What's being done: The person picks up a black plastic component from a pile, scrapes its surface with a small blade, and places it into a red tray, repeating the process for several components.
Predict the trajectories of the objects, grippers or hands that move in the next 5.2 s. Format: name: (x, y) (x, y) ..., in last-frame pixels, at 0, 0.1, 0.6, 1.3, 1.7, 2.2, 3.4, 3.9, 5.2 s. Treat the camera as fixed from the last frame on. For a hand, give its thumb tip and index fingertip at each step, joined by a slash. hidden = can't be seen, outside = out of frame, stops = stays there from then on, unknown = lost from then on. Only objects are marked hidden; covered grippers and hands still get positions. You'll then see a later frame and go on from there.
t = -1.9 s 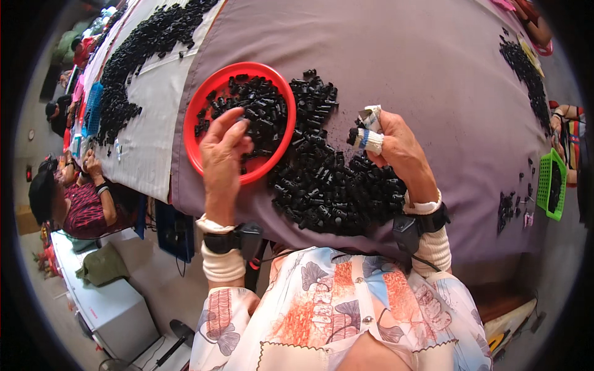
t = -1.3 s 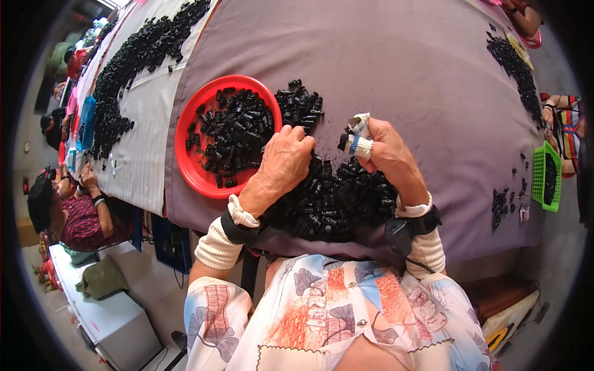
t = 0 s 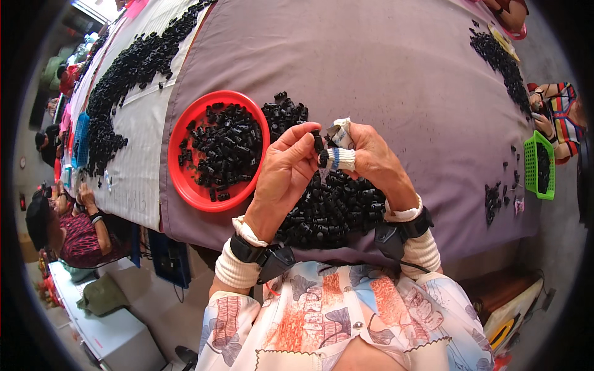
small metal blade: (334, 133) (335, 131) (334, 129) (333, 132) (328, 137) (326, 140) (326, 143) (328, 138) (332, 140)
black plastic component: (318, 143) (320, 142) (318, 140) (313, 139) (316, 143) (318, 146) (320, 150) (314, 143) (229, 151)
left hand: (306, 135)/(315, 125) (307, 133)/(316, 125) (307, 131)/(319, 125) (302, 135)/(314, 124) (302, 138)/(316, 125) (305, 139)/(318, 129) (310, 141)/(321, 132) (300, 136)/(313, 128) (215, 145)/(221, 139)
right hand: (322, 157)/(330, 149) (323, 154)/(331, 147) (323, 152)/(330, 145) (324, 153)/(330, 145) (318, 160)/(330, 154) (319, 164)/(330, 157) (320, 164)/(334, 160) (324, 160)/(331, 160) (324, 152)/(337, 159)

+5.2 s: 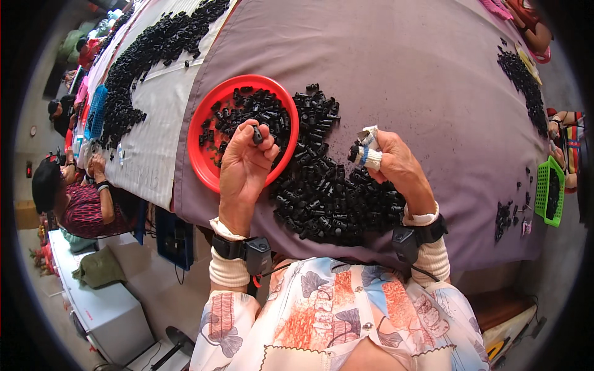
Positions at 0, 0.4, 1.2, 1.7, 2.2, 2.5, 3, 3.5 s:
small metal blade: (363, 137) (358, 140) (350, 141) (350, 142) (351, 141) (349, 142) (352, 139) (364, 133)
black plastic component: (257, 135) (285, 133) (340, 148) (343, 149) (345, 148) (345, 148) (344, 142) (297, 130)
left hand: (244, 128)/(251, 122) (268, 126)/(282, 117) (326, 136)/(340, 129) (331, 136)/(345, 130) (335, 134)/(347, 127) (336, 137)/(348, 130) (335, 133)/(344, 126) (282, 122)/(293, 113)
right hand: (354, 149)/(365, 158) (353, 157)/(356, 157) (341, 169)/(356, 157) (342, 166)/(355, 156) (347, 162)/(358, 159) (347, 163)/(359, 161) (347, 161)/(355, 160) (356, 150)/(363, 155)

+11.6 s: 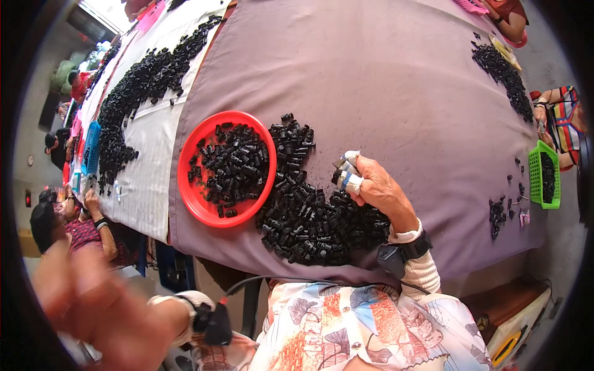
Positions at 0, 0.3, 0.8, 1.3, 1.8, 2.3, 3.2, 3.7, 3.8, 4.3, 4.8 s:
small metal blade: (340, 164) (337, 166) (338, 177) (348, 145) (354, 200) (387, 182) (380, 183) (359, 216) (353, 202) (351, 249) (335, 259)
pile of black plastic components: (311, 213) (311, 213) (311, 213) (311, 213) (317, 198) (319, 198) (316, 187) (315, 192) (315, 190) (313, 193) (311, 194)
right hand: (343, 178)/(340, 176) (337, 180)/(335, 177) (327, 191)/(335, 175) (358, 162)/(351, 159) (362, 207)/(357, 204) (393, 192)/(384, 188) (385, 194)/(380, 191) (364, 225)/(358, 222) (357, 211)/(350, 207) (354, 258)/(350, 251) (338, 268)/(332, 260)

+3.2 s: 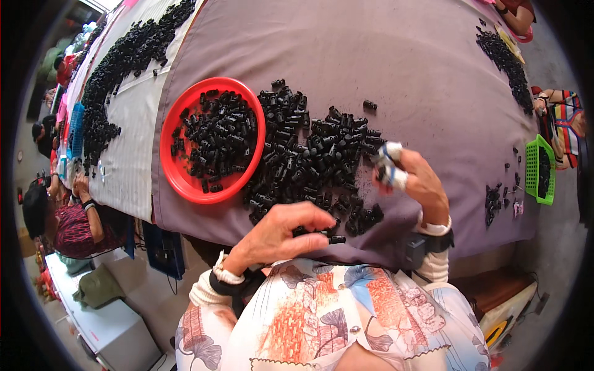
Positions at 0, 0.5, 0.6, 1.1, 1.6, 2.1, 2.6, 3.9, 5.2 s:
small metal blade: (378, 160) (353, 195) (348, 179) (345, 230) (327, 240) (319, 197) (329, 197) (360, 124) (376, 122)
pile of black plastic components: (311, 165) (309, 168) (309, 166) (307, 167) (305, 167) (309, 158) (306, 158) (308, 148) (319, 148)
left hand: (323, 243)/(328, 224) (315, 234)/(319, 217) (315, 218)/(323, 201) (261, 236)/(262, 225) (280, 253)/(284, 240) (296, 222)/(301, 200) (310, 238)/(315, 221) (301, 200)/(299, 191) (300, 157)/(297, 144)
right hand: (383, 172)/(377, 168) (359, 205)/(352, 201) (352, 189)/(343, 184) (348, 240)/(343, 232) (331, 250)/(325, 242) (320, 210)/(318, 206) (331, 209)/(326, 206) (360, 129)/(354, 130) (372, 127)/(364, 128)

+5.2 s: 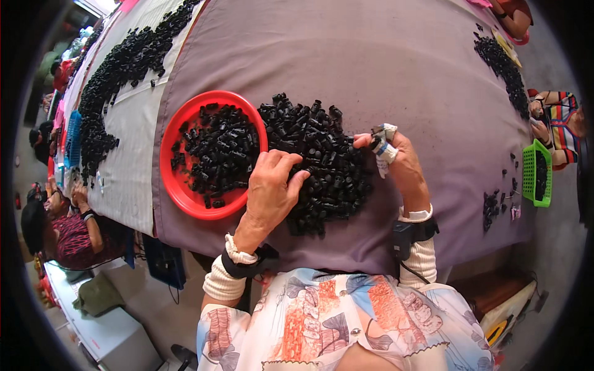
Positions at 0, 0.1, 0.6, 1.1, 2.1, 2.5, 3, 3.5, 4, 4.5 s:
small metal blade: (377, 135) (370, 134) (382, 122) (373, 126) (353, 130) (322, 133) (297, 118) (309, 112) (318, 127) (320, 129)
pile of black plastic components: (320, 162) (321, 163) (312, 164) (317, 166) (317, 175) stops
black plastic component: hidden hidden hidden hidden (320, 159) (306, 160) (292, 141) (289, 142) (298, 142) (306, 140)
left hand: (302, 172)/(299, 159) (306, 174)/(303, 161) (266, 169)/(263, 158) (293, 182)/(292, 172) (315, 166)/(310, 159) (302, 165)/(301, 160) (282, 147)/(287, 138) (278, 141)/(282, 128) (286, 140)/(298, 125) (291, 134)/(306, 119)
right hand: (373, 140)/(365, 142) (366, 142)/(359, 144) (379, 131)/(373, 134) (370, 134)/(365, 138) (346, 143)/(345, 143) (318, 149)/(317, 147) (294, 135)/(302, 140) (308, 130)/(313, 139) (312, 146)/(318, 147) (311, 157)/(323, 143)

